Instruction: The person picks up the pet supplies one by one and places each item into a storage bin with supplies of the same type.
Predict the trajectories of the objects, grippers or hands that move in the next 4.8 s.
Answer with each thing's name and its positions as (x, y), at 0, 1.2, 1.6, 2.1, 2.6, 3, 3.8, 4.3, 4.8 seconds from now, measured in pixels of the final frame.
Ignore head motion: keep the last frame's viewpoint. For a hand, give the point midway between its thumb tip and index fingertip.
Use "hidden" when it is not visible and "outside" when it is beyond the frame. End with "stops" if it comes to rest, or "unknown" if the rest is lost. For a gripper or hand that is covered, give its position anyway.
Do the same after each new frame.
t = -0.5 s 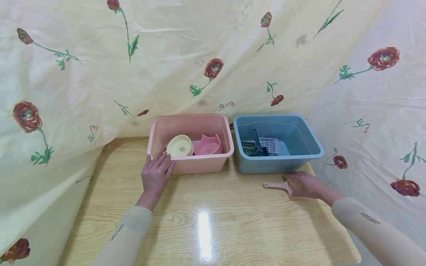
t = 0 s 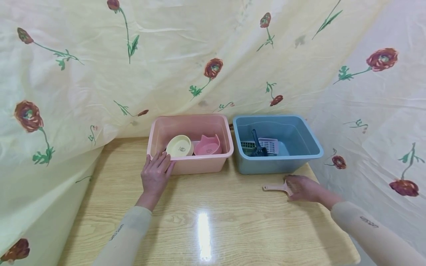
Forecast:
light pink litter scoop: (288, 188) (286, 192) (284, 192) (277, 192) (275, 187) (272, 164) (266, 133) (270, 140) (283, 151)
right hand: (293, 190) (296, 194) (294, 193) (287, 192) (283, 186) (283, 161) (276, 133) (279, 139) (282, 141)

